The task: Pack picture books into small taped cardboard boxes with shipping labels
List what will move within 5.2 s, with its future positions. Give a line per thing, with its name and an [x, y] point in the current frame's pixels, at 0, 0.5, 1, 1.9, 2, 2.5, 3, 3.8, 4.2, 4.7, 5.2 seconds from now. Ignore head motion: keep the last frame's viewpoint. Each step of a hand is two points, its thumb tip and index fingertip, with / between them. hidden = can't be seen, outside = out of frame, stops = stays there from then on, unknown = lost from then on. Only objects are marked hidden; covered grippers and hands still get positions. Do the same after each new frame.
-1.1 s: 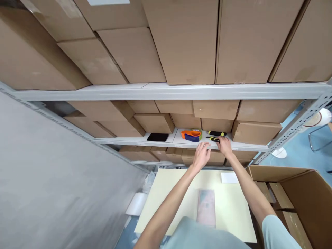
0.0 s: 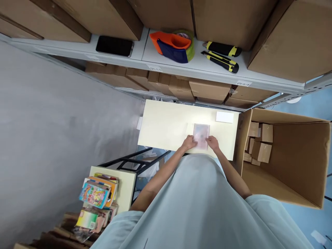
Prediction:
pink plastic-wrapped picture book: [201, 136] [197, 135] [169, 135] [153, 132] [153, 132] [159, 132] [157, 123] [159, 130] [149, 117] [152, 115] [153, 114]
left hand: [196, 143]/[194, 140] [193, 136]/[192, 134] [157, 131]/[161, 133] [138, 130]/[146, 128] [141, 132]/[147, 132] [147, 134]/[152, 132] [156, 131]/[153, 133] [149, 132]/[152, 131] [136, 120]/[139, 120] [143, 116]/[144, 117] [118, 121]/[120, 120]
right hand: [206, 138]/[207, 139] [198, 137]/[200, 139] [167, 140]/[172, 138] [152, 134]/[158, 131] [153, 135]/[158, 131] [163, 130]/[168, 131] [156, 135]/[157, 135] [161, 132]/[169, 134] [154, 120]/[156, 121] [157, 118]/[156, 118] [141, 121]/[150, 121]

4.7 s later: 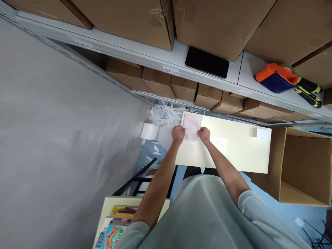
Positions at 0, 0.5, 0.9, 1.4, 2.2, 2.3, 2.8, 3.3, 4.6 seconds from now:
small cardboard box with white label: hidden hidden outside outside outside outside outside outside [230, 145]
left hand: [184, 129]/[185, 129] [185, 141]/[185, 138] [183, 212]/[184, 217] outside unknown
right hand: [199, 131]/[198, 131] [211, 140]/[212, 139] [208, 180]/[204, 171] outside unknown

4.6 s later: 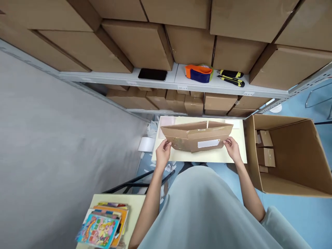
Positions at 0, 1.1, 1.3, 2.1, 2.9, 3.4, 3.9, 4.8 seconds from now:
small cardboard box with white label: [196, 136] [203, 140] [205, 140] [211, 136] [197, 139] [197, 141] [201, 139] [199, 137]
left hand: [171, 142]/[171, 140] [179, 147]/[177, 149] [176, 141]/[175, 144] [190, 137]/[189, 140] [183, 145]/[183, 142] [193, 153]/[191, 145] [189, 142]/[186, 128] [185, 133]/[186, 129]
right hand: [223, 141]/[224, 140] [224, 139]/[224, 140] [228, 142]/[228, 144] [236, 139]/[235, 140] [211, 144]/[211, 142] [208, 156]/[211, 146] [218, 142]/[218, 134] [213, 139]/[213, 136]

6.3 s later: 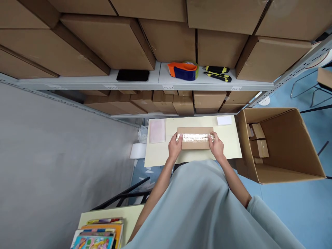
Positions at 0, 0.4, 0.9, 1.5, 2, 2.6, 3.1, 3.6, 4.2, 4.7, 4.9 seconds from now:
orange and blue tape dispenser: [183, 71] [183, 71] [183, 71] [183, 71] [183, 71] [181, 72] [182, 77] [202, 140] [202, 151] [201, 154] [201, 156]
left hand: [181, 135]/[180, 132] [180, 135]/[179, 132] [181, 135]/[180, 132] [180, 135]/[179, 132] [178, 135]/[177, 130] [174, 80]/[178, 68] [174, 86]/[172, 71] [181, 137]/[183, 133] [189, 145]/[192, 142] [188, 152]/[191, 146] [188, 158]/[191, 149]
right hand: [210, 136]/[210, 134] [210, 136]/[210, 134] [210, 136]/[209, 134] [208, 136]/[209, 134] [207, 136]/[208, 135] [180, 75]/[185, 69] [182, 82]/[187, 79] [199, 147]/[202, 146] [198, 158]/[199, 153] [199, 165]/[206, 160] [201, 167]/[208, 162]

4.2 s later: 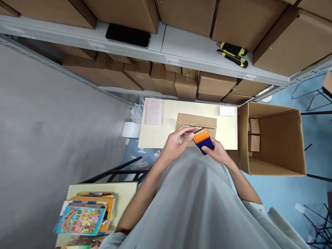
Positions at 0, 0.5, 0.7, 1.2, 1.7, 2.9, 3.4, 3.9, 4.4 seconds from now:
orange and blue tape dispenser: [204, 140] [203, 144] [204, 145] [212, 148] [216, 148] [200, 138] [194, 130] [200, 129] [199, 126]
left hand: [194, 133]/[196, 130] [193, 140]/[195, 134] [193, 147]/[196, 137] [197, 158]/[204, 148] [201, 159]/[208, 151] [186, 133]/[182, 119] [176, 124]/[174, 118] [168, 123]/[166, 120] [175, 123]/[173, 120]
right hand: [200, 147]/[200, 142] [200, 154]/[207, 150] [202, 157]/[209, 153] [210, 155]/[211, 154] [214, 155]/[218, 158] [199, 146]/[205, 142] [190, 135]/[200, 135] [196, 133]/[207, 135] [192, 129]/[205, 133]

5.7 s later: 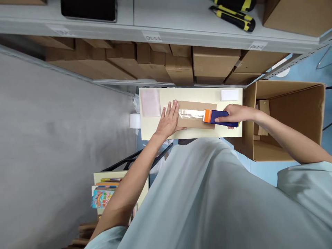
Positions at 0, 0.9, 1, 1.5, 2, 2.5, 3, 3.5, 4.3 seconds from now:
orange and blue tape dispenser: [220, 118] [241, 118] [240, 118] [236, 113] [236, 90] outside [174, 7] [184, 8] [184, 8]
right hand: [212, 124]/[226, 126] [239, 123]/[241, 124] [235, 122]/[241, 124] [231, 118]/[234, 116] [237, 99]/[236, 94] [180, 8]/[181, 4] [176, 14]/[179, 5] [226, 101]/[222, 88] [216, 124]/[217, 110]

